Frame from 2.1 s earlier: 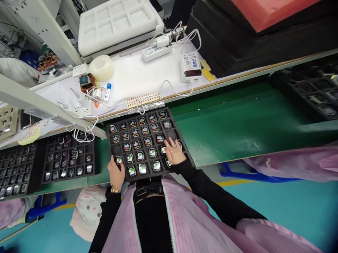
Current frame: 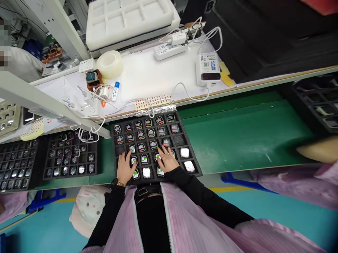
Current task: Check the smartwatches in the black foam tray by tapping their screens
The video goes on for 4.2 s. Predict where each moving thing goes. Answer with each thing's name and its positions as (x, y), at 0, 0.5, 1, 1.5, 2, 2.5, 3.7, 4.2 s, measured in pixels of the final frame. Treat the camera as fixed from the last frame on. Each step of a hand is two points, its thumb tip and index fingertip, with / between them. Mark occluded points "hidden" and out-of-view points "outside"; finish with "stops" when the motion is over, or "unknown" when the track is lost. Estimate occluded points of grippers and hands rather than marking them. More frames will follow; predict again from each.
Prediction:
left hand: (135, 161)/(131, 151) (135, 161)/(132, 150) (135, 160)/(130, 149) (134, 158)/(126, 148) (132, 157)/(125, 149) (129, 155)/(126, 149) (125, 147)/(121, 146) (125, 147)/(121, 147)
right hand: (158, 158)/(156, 148) (146, 159)/(143, 148) (157, 155)/(156, 144) (163, 153)/(160, 144) (144, 161)/(144, 149) (166, 152)/(167, 141) (169, 151)/(165, 144) (174, 138)/(173, 132)

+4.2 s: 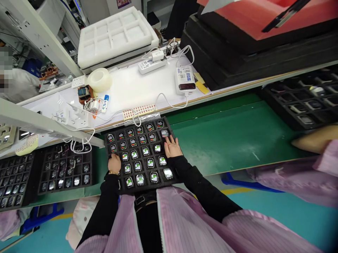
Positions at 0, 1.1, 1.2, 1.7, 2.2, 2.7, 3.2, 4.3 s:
right hand: (165, 144)/(164, 138) (152, 148)/(151, 139) (149, 148)/(148, 140) (137, 157)/(136, 145) (123, 162)/(123, 149) (122, 147)/(122, 139) (115, 151)/(112, 140) (128, 145)/(128, 135)

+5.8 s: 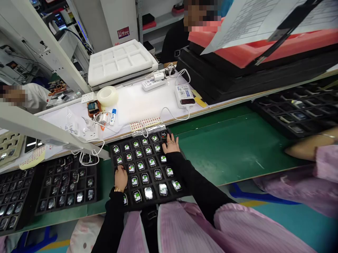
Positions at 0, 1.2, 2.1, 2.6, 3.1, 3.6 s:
black foam tray of smartwatches: (147, 165) (147, 165) (152, 170) (152, 170) (151, 170) (150, 166)
left hand: (127, 169)/(124, 167) (116, 176)/(116, 173) (116, 201)/(115, 196) (123, 204)/(120, 201) (118, 208)/(116, 204) (131, 204)/(123, 195)
right hand: (164, 144)/(168, 135) (169, 147)/(169, 139) (181, 157)/(182, 150) unknown

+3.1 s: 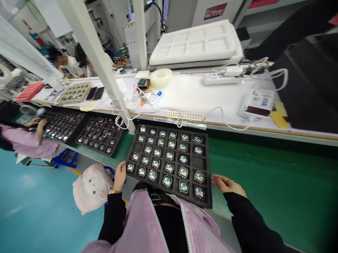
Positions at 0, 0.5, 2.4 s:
smartwatch with light case: (130, 167) (132, 166) (128, 149)
left hand: (125, 165)/(125, 162) (135, 169)/(132, 160) (118, 151)/(126, 141)
right hand: (216, 177)/(209, 175) (204, 189)/(202, 189) unknown

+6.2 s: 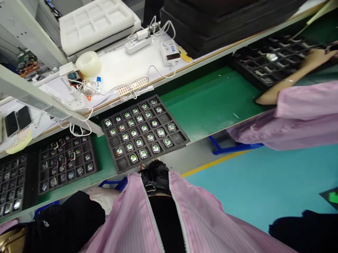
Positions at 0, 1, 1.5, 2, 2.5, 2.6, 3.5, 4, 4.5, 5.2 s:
smartwatch with light case: hidden hidden hidden hidden (137, 145) (143, 140) (144, 114) (145, 109) (148, 107) (154, 113)
smartwatch with purple case: hidden hidden hidden hidden (155, 128) (159, 126) (170, 100) (167, 100) (170, 97) (170, 105)

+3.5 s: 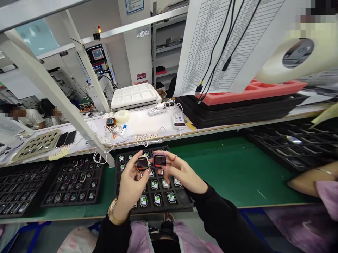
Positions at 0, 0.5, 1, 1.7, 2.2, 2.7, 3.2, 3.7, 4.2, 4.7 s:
smartwatch with light case: (142, 164) (143, 160) (144, 160) (148, 163) (149, 164) (149, 165) (132, 187) (124, 199) (121, 200) (121, 200)
smartwatch with purple case: (160, 160) (158, 159) (160, 158) (160, 163) (162, 164) (163, 165) (183, 186) (183, 195) (186, 197) (186, 197)
smartwatch with green screen: (144, 201) (144, 201) (144, 201) (144, 201) (144, 201) (144, 201) (144, 201) (144, 201) (144, 201) (136, 193)
left hand: (150, 170)/(140, 152) (150, 166)/(142, 149) (149, 164)/(145, 150) (152, 169)/(148, 155) (150, 167)/(149, 157) (152, 167)/(149, 158) (136, 194)/(130, 183) (125, 206)/(123, 195) (136, 199)/(133, 198) (137, 208)/(137, 197)
right hand: (161, 165)/(154, 152) (162, 168)/(152, 150) (159, 163)/(154, 150) (160, 164)/(154, 155) (162, 169)/(156, 157) (163, 171)/(156, 158) (181, 185)/(180, 181) (185, 191)/(182, 188) (170, 193)/(172, 195) (169, 194)/(169, 197)

